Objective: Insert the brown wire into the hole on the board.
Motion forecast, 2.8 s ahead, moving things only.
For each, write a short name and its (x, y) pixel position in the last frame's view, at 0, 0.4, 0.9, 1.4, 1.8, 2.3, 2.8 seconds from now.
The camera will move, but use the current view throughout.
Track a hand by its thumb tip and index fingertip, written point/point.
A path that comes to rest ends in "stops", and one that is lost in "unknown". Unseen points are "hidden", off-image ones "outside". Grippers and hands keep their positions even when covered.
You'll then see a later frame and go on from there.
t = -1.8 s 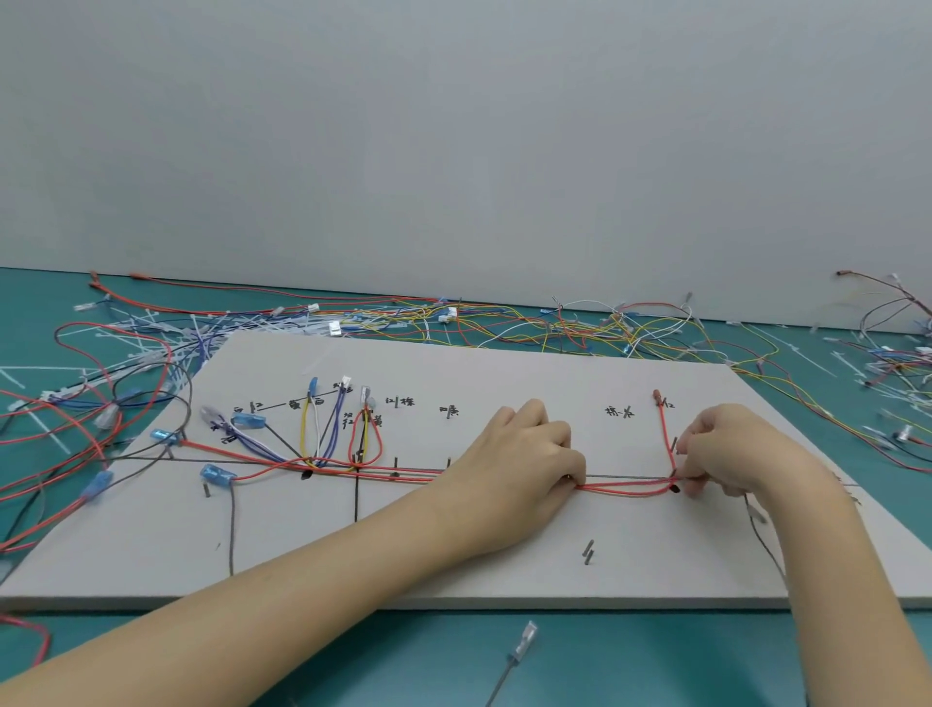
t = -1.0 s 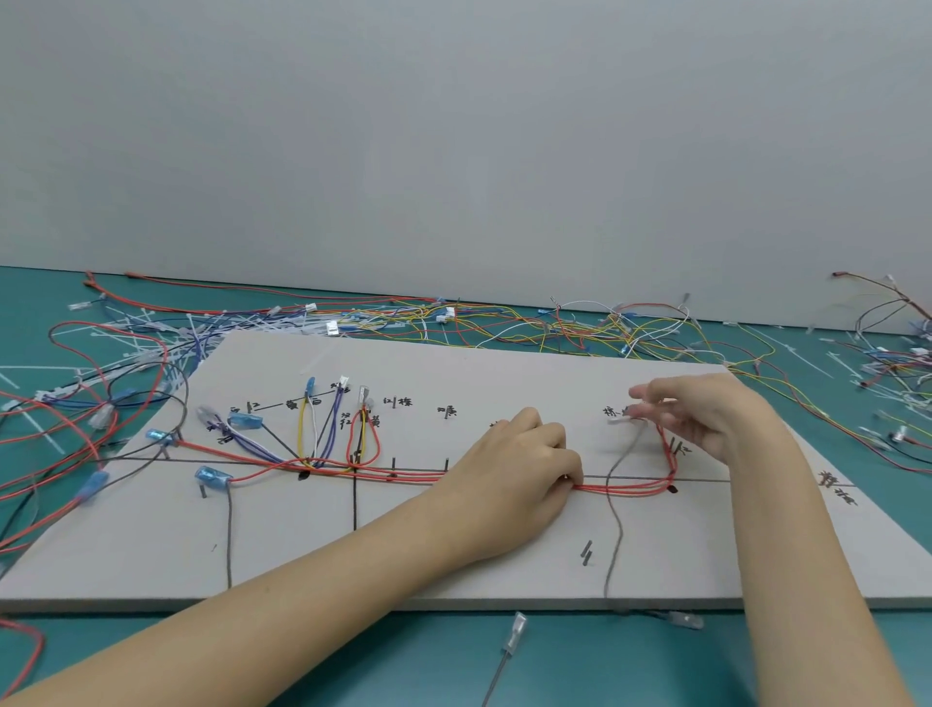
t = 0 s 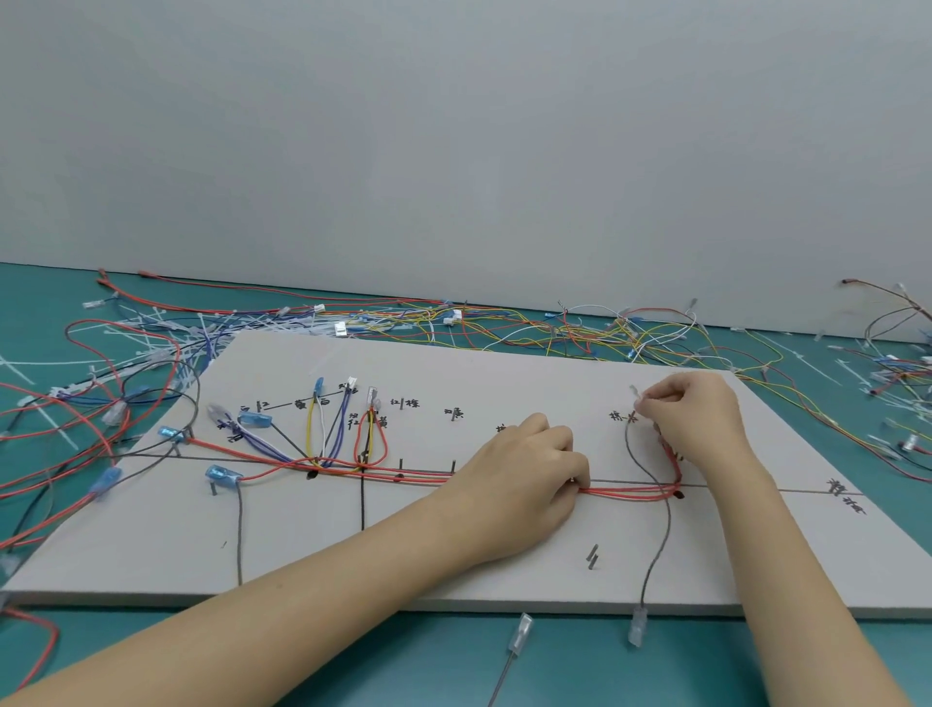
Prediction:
brown wire with clear terminal: (668, 510) (648, 508) (647, 536) (590, 515) (639, 470) (655, 497) (687, 503)
left hand: (578, 472)/(588, 473) (580, 471)/(591, 474) (579, 471)/(591, 472) (568, 470)/(585, 475) (607, 462)/(623, 465) (638, 468)/(672, 461) (667, 476)/(663, 477)
right hand: (641, 403)/(640, 404) (635, 407)/(634, 417) (614, 410)/(615, 397) (623, 473)/(615, 452) (626, 472)/(603, 492) (659, 504)/(661, 547) (708, 512)/(693, 490)

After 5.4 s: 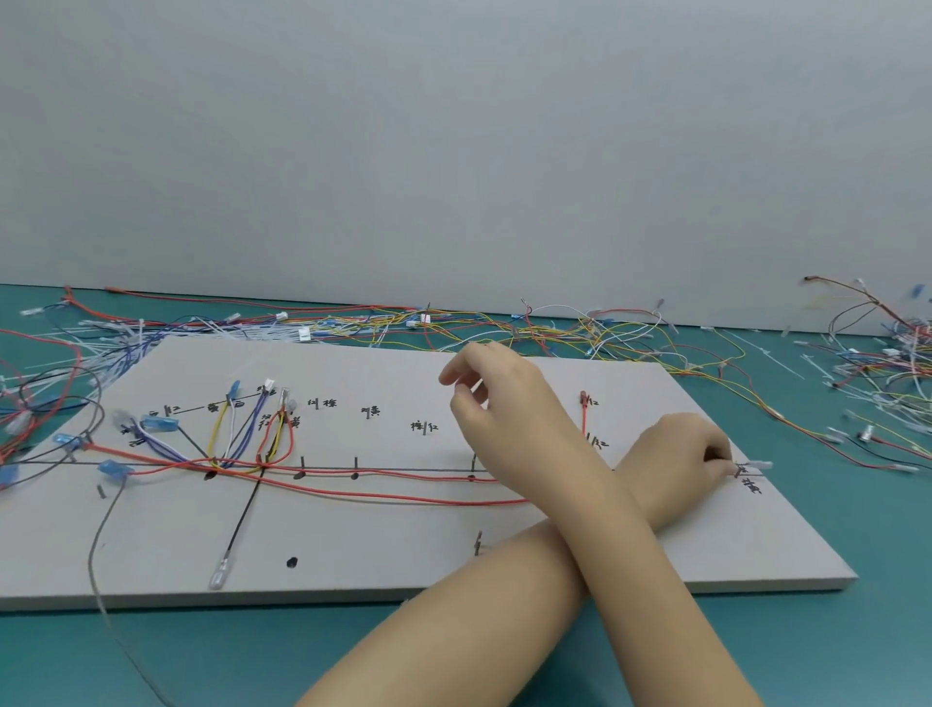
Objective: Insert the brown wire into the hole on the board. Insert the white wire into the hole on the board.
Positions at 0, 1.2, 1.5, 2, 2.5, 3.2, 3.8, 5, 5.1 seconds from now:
brown wire with clear terminal: (737, 465) hidden hidden hidden (722, 481) stops
white wiring board: (386, 459) (386, 459) (386, 459) (386, 459) (386, 459) (384, 465) (505, 485) stops
right hand: (463, 380)/(441, 379) (481, 411)/(453, 422) (483, 418)/(455, 430) (485, 416)/(457, 426) (507, 389)/(513, 401) (472, 448)/(498, 468) (587, 465)/(607, 496) (535, 429)/(542, 449) (537, 419)/(541, 439)

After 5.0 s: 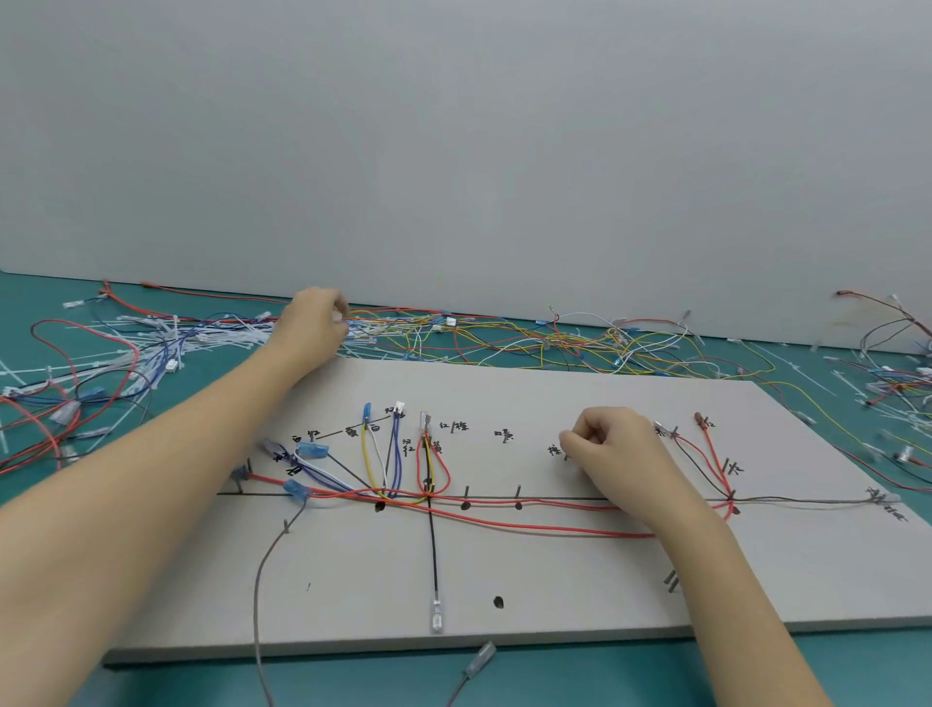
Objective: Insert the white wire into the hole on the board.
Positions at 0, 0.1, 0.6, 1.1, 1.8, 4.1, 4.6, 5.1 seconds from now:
multicolored wire harness with white connector: (417, 328) (416, 323) (548, 346) (524, 384) (503, 313) (507, 541) (492, 570) (450, 557)
tangle of yellow, red and white wires: (585, 344) (585, 344) (585, 344) (585, 344) (594, 353) (588, 367) stops
left hand: (335, 319)/(341, 311) (352, 295)/(352, 285) (501, 379)/(541, 339) (517, 374)/(521, 405) (379, 171)/(402, 215) unknown
right hand: (567, 437)/(574, 458) (569, 428)/(574, 448) (511, 347)/(487, 384) (547, 344)/(553, 420) (587, 370)/(589, 361) (473, 457)/(503, 447) (531, 445)/(506, 440) (510, 502)/(498, 493)

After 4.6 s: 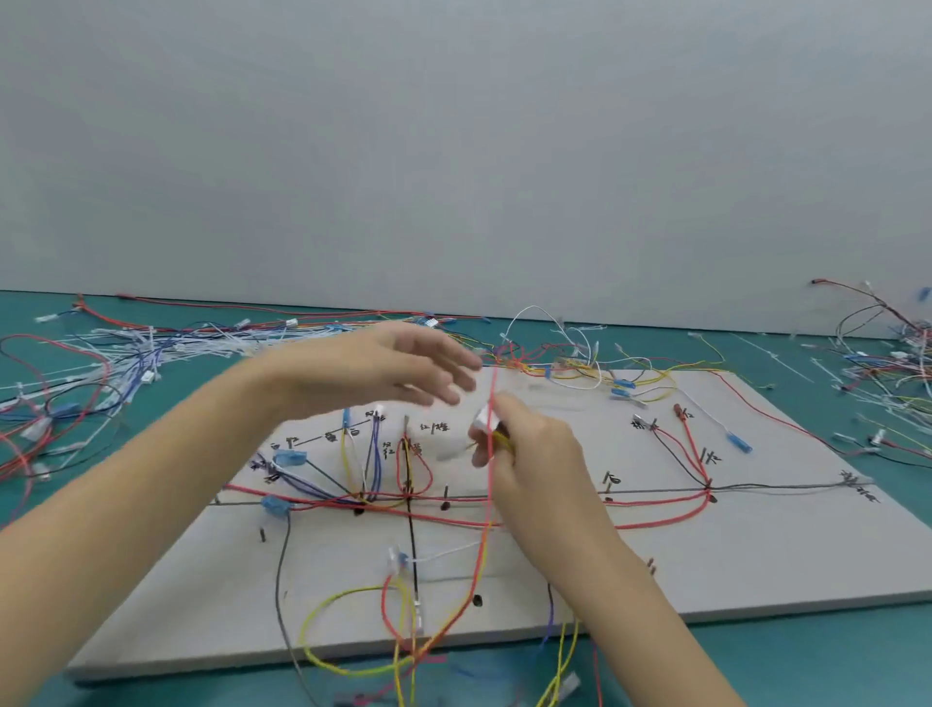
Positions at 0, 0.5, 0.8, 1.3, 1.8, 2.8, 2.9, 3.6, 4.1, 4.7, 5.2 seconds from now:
multicolored wire harness with white connector: (473, 568) (433, 558) (496, 551) (511, 559) (526, 562) (518, 568) (523, 567) (577, 552) (602, 545) (524, 551) (603, 540)
tangle of yellow, red and white wires: (561, 363) (560, 365) (557, 364) (548, 355) (556, 361) (557, 360) (559, 359) (532, 349) (513, 357) (538, 358) (536, 361)
left hand: (459, 396)/(481, 373) (518, 376)/(524, 382) (495, 367)/(518, 365) (479, 335)/(495, 351) (493, 357)/(504, 358) (501, 335)/(505, 339) (508, 344)/(515, 348) (465, 331)/(487, 326) (425, 356)/(414, 343) (472, 303)/(468, 322) (449, 335)/(446, 320)
right hand: (507, 443)/(482, 439) (482, 501)/(469, 492) (572, 435)/(539, 388) (574, 493)/(533, 500) (570, 442)/(584, 469) (501, 466)/(541, 488) (516, 446)/(557, 479) (599, 379)/(573, 395) (655, 367)/(626, 376) (514, 409)/(506, 404) (628, 398)/(625, 386)

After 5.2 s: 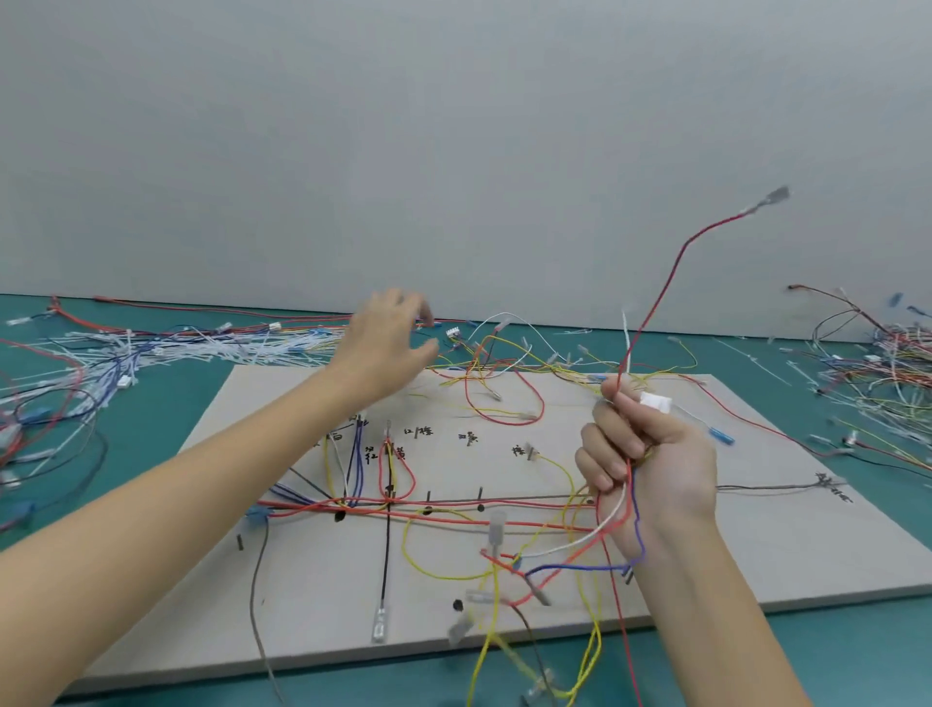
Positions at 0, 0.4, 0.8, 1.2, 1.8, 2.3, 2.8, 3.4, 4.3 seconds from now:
multicolored wire harness with white connector: (582, 542) (588, 544) (608, 566) (600, 564) (555, 544) (547, 541) (532, 531) (477, 513) (390, 533)
left hand: (433, 339)/(430, 324) (469, 385)/(474, 389) (467, 354)/(472, 358) (493, 323)/(497, 375) (491, 452)/(480, 412) (513, 424)/(496, 421) (463, 390)/(457, 381) (382, 328)/(398, 324) (352, 344)/(354, 354)
right hand: (607, 401)/(604, 389) (592, 415)/(592, 407) (549, 451)/(534, 442) (493, 515)/(470, 524) (462, 481)/(472, 417) (483, 487)/(455, 435) (496, 515)/(461, 435) (483, 397)/(462, 390) (470, 459)/(461, 520)

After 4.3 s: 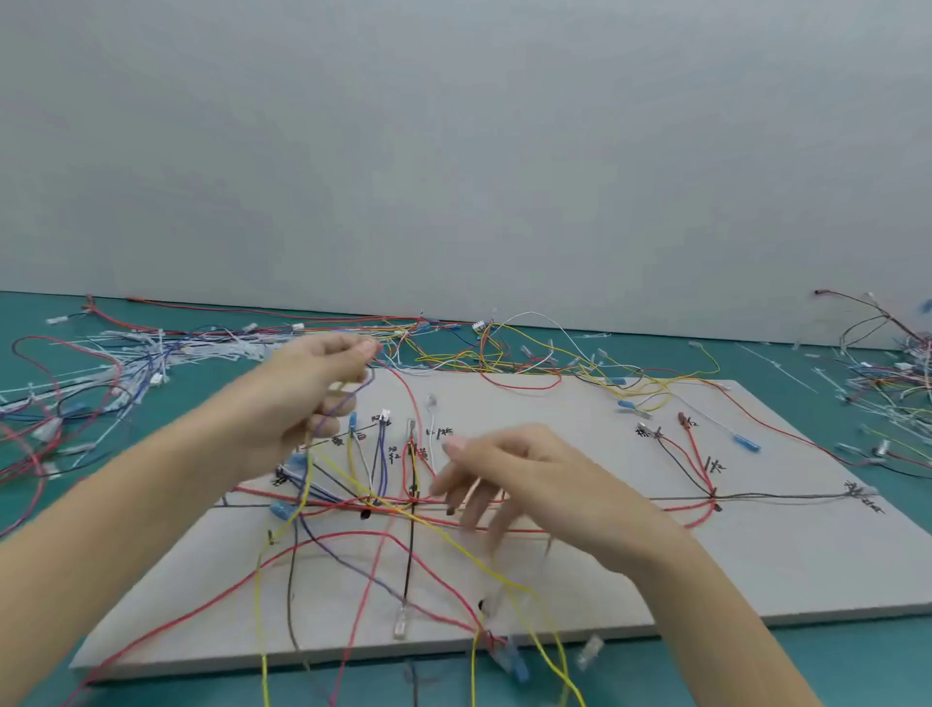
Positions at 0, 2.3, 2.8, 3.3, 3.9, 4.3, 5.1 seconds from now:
multicolored wire harness with white connector: (415, 532) hidden hidden hidden (401, 485) stops

